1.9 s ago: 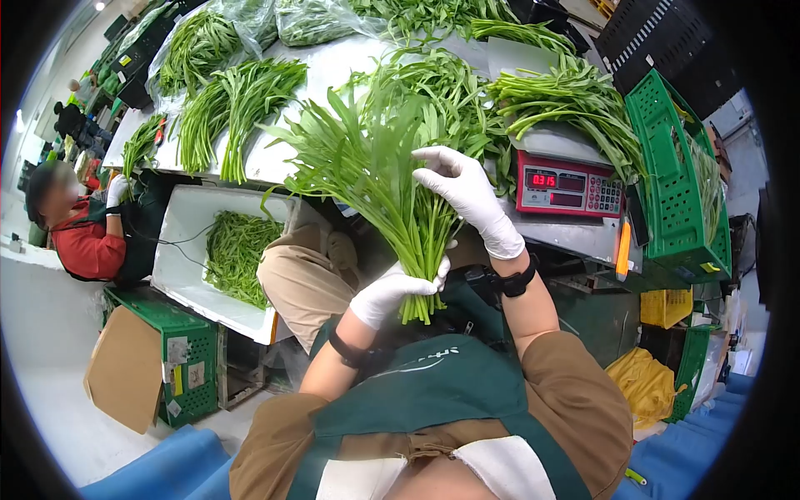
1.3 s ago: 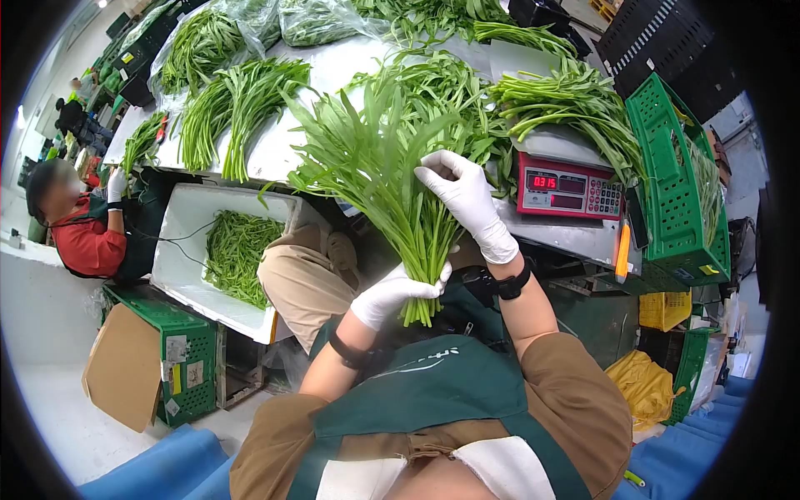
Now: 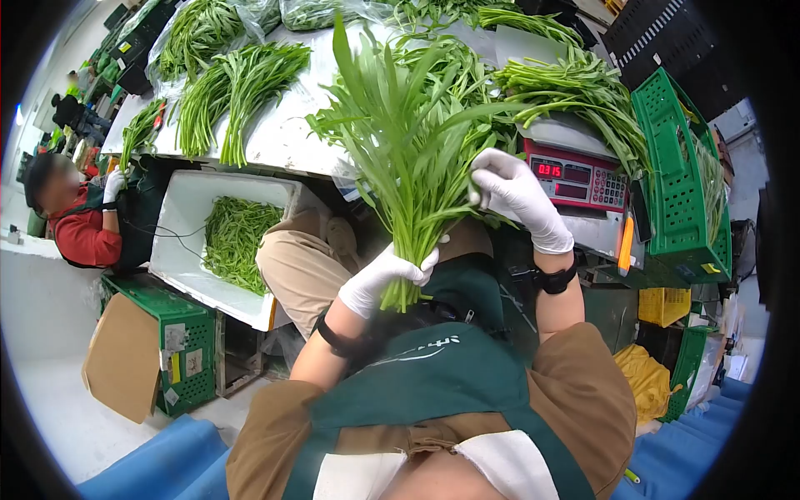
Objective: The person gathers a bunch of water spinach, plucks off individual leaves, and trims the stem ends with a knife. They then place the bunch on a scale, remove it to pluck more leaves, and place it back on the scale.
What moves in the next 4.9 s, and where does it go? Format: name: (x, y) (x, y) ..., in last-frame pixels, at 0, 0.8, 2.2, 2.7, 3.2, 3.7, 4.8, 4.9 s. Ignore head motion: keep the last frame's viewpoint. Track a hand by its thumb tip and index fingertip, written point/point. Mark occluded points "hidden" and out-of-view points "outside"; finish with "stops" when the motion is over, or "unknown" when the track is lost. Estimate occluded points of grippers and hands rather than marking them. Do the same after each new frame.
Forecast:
bunch of water spinach: (408, 169) (395, 178) (400, 187) (404, 182) (405, 177) (412, 173) (405, 182) (406, 179)
left hand: (423, 278)/(446, 239) (407, 273)/(431, 262) (427, 280)/(453, 246) (427, 282)/(456, 248) (435, 281)/(456, 248) (434, 277)/(453, 245) (435, 281)/(445, 259) (437, 280)/(445, 261)
right hand: (472, 174)/(468, 176) (406, 204)/(400, 193) (411, 187)/(407, 170) (422, 186)/(429, 177) (418, 184)/(406, 153) (436, 181)/(436, 173) (438, 235)/(438, 222) (434, 233)/(436, 224)

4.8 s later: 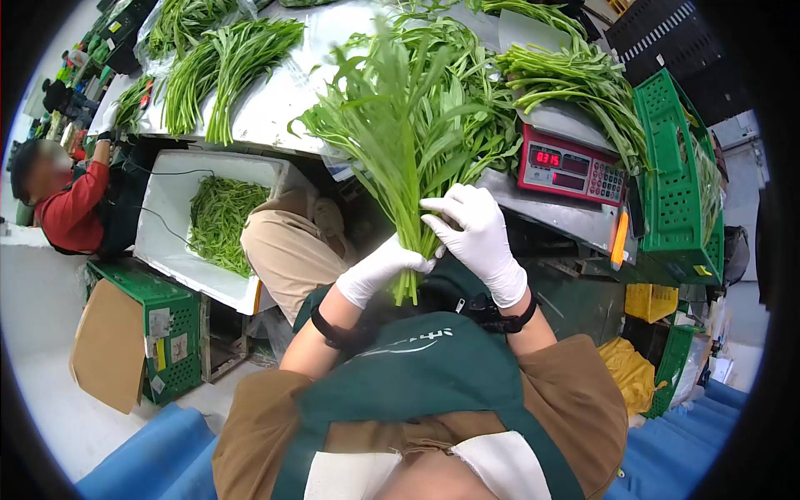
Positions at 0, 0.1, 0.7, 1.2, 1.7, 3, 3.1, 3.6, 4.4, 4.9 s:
bunch of water spinach: (400, 162) (401, 159) (415, 148) (434, 57) (402, 114) (368, 149) (369, 151) (368, 156) (381, 157) (370, 156)
left hand: (428, 268)/(439, 245) (430, 267)/(438, 246) (439, 254)/(448, 227) (388, 155)/(375, 136) (392, 218)/(350, 168) (420, 212)/(411, 186) (420, 214)/(413, 191) (393, 202)/(407, 189) (420, 222)/(421, 196) (408, 219)/(414, 201)
right hand: (433, 219)/(433, 206) (429, 217)/(431, 208) (351, 271)/(324, 231) (432, 205)/(429, 175) (365, 202)/(355, 178) (396, 193)/(398, 155) (404, 188)/(404, 167) (452, 204)/(448, 199) (415, 209)/(422, 207) (528, 197)/(526, 207)

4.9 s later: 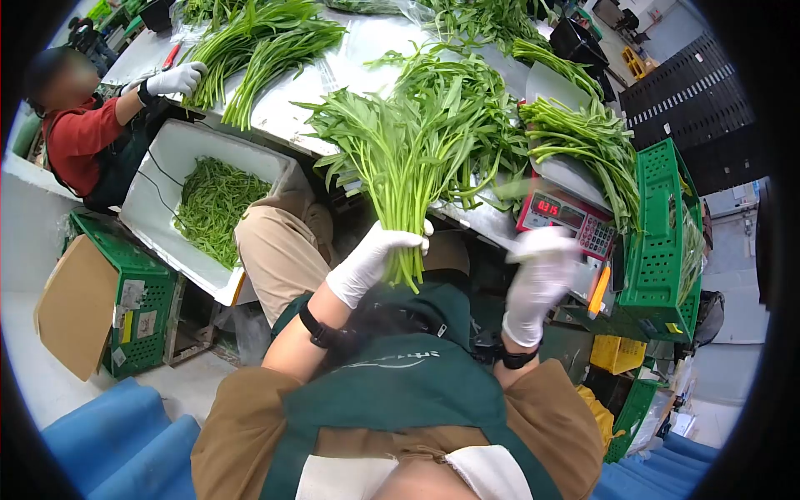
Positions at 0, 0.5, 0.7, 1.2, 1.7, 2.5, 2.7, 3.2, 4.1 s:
bunch of water spinach: (394, 175) (390, 179) (398, 183) (404, 181) (391, 177) (417, 179) (419, 186) (416, 193) (407, 186)
left hand: (419, 241)/(426, 225) (405, 248)/(419, 220) (409, 247)/(423, 223) (418, 255)/(430, 232) (423, 252)/(424, 231) (436, 254)/(437, 226) (420, 230)/(439, 225) (400, 190)/(450, 203) (405, 196)/(434, 198)
right hand: (537, 241)/(532, 249) (411, 223)/(398, 199) (427, 243)/(417, 224) (473, 197)/(471, 199) (412, 185)/(422, 137) (439, 250)/(438, 246) (441, 253)/(442, 250) (456, 254)/(459, 251) (421, 267)/(432, 233)

